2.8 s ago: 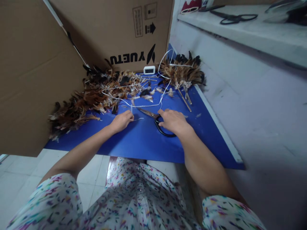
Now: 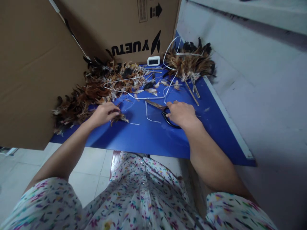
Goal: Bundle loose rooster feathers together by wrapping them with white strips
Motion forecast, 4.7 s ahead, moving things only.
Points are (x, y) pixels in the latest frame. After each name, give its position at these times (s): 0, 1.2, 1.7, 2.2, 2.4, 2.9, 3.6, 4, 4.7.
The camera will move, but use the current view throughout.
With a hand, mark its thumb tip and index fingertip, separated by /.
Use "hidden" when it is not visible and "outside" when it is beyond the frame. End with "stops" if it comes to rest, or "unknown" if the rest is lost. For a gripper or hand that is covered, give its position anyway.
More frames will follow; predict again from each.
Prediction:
bunch of black feathers: (114, 109) (114, 109) (118, 110) (118, 82) (125, 86) (120, 85) (119, 88) (117, 85) (125, 85)
tuft of brown feathers: (118, 118) (66, 107) hidden hidden hidden hidden hidden hidden hidden
long black feather: hidden hidden hidden hidden hidden hidden hidden (145, 68) (146, 95)
left hand: (117, 113)/(119, 111) (71, 101)/(72, 103) (114, 118)/(111, 119) (130, 98)/(126, 100) (138, 101)/(135, 102) (137, 103)/(136, 103) (133, 97)/(134, 100) (133, 97)/(134, 100) (137, 100)/(139, 104)
right hand: (169, 112)/(168, 107) (168, 112)/(167, 107) (167, 113)/(167, 107) (168, 114)/(168, 108) (168, 114)/(168, 107) (146, 87)/(144, 87) (128, 73)/(127, 75) (149, 65)/(149, 64) (159, 91)/(155, 91)

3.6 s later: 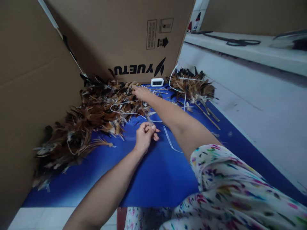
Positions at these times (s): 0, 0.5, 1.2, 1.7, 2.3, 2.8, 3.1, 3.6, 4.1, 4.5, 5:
bunch of black feathers: (148, 118) (147, 113) (154, 110) (151, 111) (166, 123) (178, 116) (179, 116) (175, 118) (145, 104) (143, 103) (143, 102)
long black feather: hidden (158, 90) (169, 121) (173, 123) hidden hidden hidden hidden hidden hidden hidden
short black feather: hidden hidden hidden hidden hidden hidden hidden (163, 106) (163, 106) (161, 107) (177, 92)
left hand: (158, 125)/(153, 126) (157, 125)/(153, 127) (162, 128)/(160, 131) (157, 129)/(159, 132) (166, 136)/(161, 136) (169, 137)/(165, 139) (171, 142)/(167, 146) (172, 144)/(168, 147) (159, 128)/(158, 131) (157, 126)/(157, 129) (156, 126)/(157, 128)
right hand: (137, 94)/(133, 95) (164, 88)/(162, 87) (188, 117)/(180, 117) (194, 119)/(185, 117) (192, 120)/(182, 117) (167, 131)/(167, 134) (170, 135)/(169, 137) (171, 137)/(170, 137) (177, 101)/(172, 101) (163, 104)/(159, 106) (171, 96)/(172, 95)

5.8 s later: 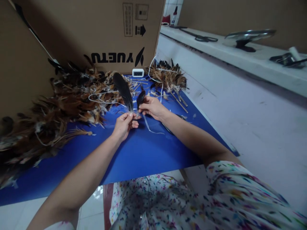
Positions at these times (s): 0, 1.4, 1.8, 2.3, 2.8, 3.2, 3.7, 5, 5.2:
bunch of black feathers: (123, 91) (134, 93) (129, 92) (129, 92) (134, 92) (135, 93) (140, 94) (144, 95) (145, 95)
short black feather: (141, 99) (140, 107) (145, 103) (146, 102) (146, 104) (145, 106) hidden hidden hidden
left hand: (133, 113)/(135, 115) (132, 114)/(132, 117) (133, 112)/(132, 118) (134, 113)/(135, 118) (137, 114)/(138, 118) (139, 115)/(137, 122) (140, 116)/(138, 120) (135, 112)/(139, 117) (138, 114)/(139, 118)
right hand: (138, 107)/(139, 103) (130, 115)/(132, 115) (132, 109)/(137, 108) (133, 108)/(137, 106) (135, 109)/(137, 107) (134, 110)/(136, 108) (131, 112)/(136, 115) stops

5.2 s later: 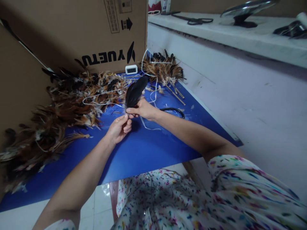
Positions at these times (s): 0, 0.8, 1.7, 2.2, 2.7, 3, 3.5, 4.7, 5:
bunch of black feathers: (135, 93) (136, 92) (136, 94) (136, 93) (132, 91) (118, 88) (93, 89) (100, 82) (112, 81)
curved black feather: hidden hidden hidden hidden hidden hidden hidden (144, 94) (141, 99)
left hand: (131, 113)/(133, 117) (131, 115)/(133, 117) (131, 115)/(132, 116) (129, 115)/(133, 116) (130, 116)/(133, 119) (122, 111)/(124, 114) (109, 106)/(109, 110) (114, 102)/(115, 106) (119, 103)/(119, 107)
right hand: (123, 111)/(130, 113) (123, 109)/(131, 113) (124, 108)/(130, 112) (123, 109)/(131, 114) (124, 114)/(132, 117) (125, 102)/(122, 102) (112, 90)/(111, 92) (152, 96)/(154, 91) (149, 102)/(152, 99)

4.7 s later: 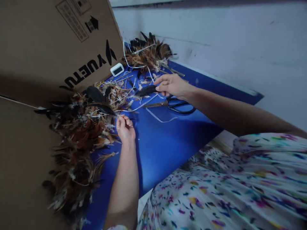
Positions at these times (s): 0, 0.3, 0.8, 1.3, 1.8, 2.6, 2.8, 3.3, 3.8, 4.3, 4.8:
bunch of black feathers: (100, 101) (110, 94) (113, 93) (132, 93) (135, 94) (149, 98) (152, 97) (155, 95) (156, 92) (154, 95) (154, 97)
curved black feather: (146, 91) (146, 99) (154, 107) (155, 104) (149, 95) hidden hidden hidden hidden hidden hidden
left hand: (121, 113)/(124, 117) (126, 112)/(128, 115) (131, 111)/(132, 114) (138, 112)/(138, 115) (138, 112)/(138, 116) (143, 115)/(145, 117) (143, 117)/(146, 118) (146, 119)/(150, 123) (150, 121)/(153, 117) (152, 124)/(152, 120) (151, 120)/(153, 125)
right hand: (155, 90)/(155, 85) (157, 99)/(157, 94) (162, 101)/(162, 99) (162, 95)/(164, 95) (163, 97)/(159, 90) (146, 111)/(148, 115) (147, 112)/(148, 115) (147, 116)/(150, 117) (147, 112)/(152, 118) (149, 112)/(155, 119) (148, 117)/(156, 123)

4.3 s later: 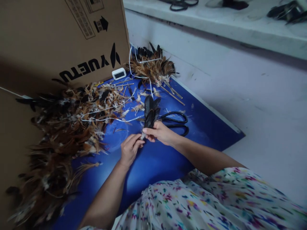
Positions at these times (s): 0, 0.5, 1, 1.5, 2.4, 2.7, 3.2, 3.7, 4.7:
bunch of black feathers: (151, 112) (150, 115) (151, 118) (151, 113) (149, 114) (150, 114) (149, 115) (127, 110) (105, 110)
left hand: (143, 141)/(144, 136) (143, 137)/(144, 141) (144, 137)/(143, 143) (142, 141)/(144, 140) (143, 143)/(145, 144) (140, 141)/(145, 144) (145, 140)/(146, 142) (135, 134)/(137, 135) (122, 128)/(126, 130)
right hand: (142, 130)/(147, 137) (140, 134)/(147, 140) (141, 135)/(145, 140) (141, 133)/(144, 137) (141, 136)/(144, 139) (141, 138)/(144, 141) (141, 138)/(145, 140) (142, 128)/(142, 123) unknown

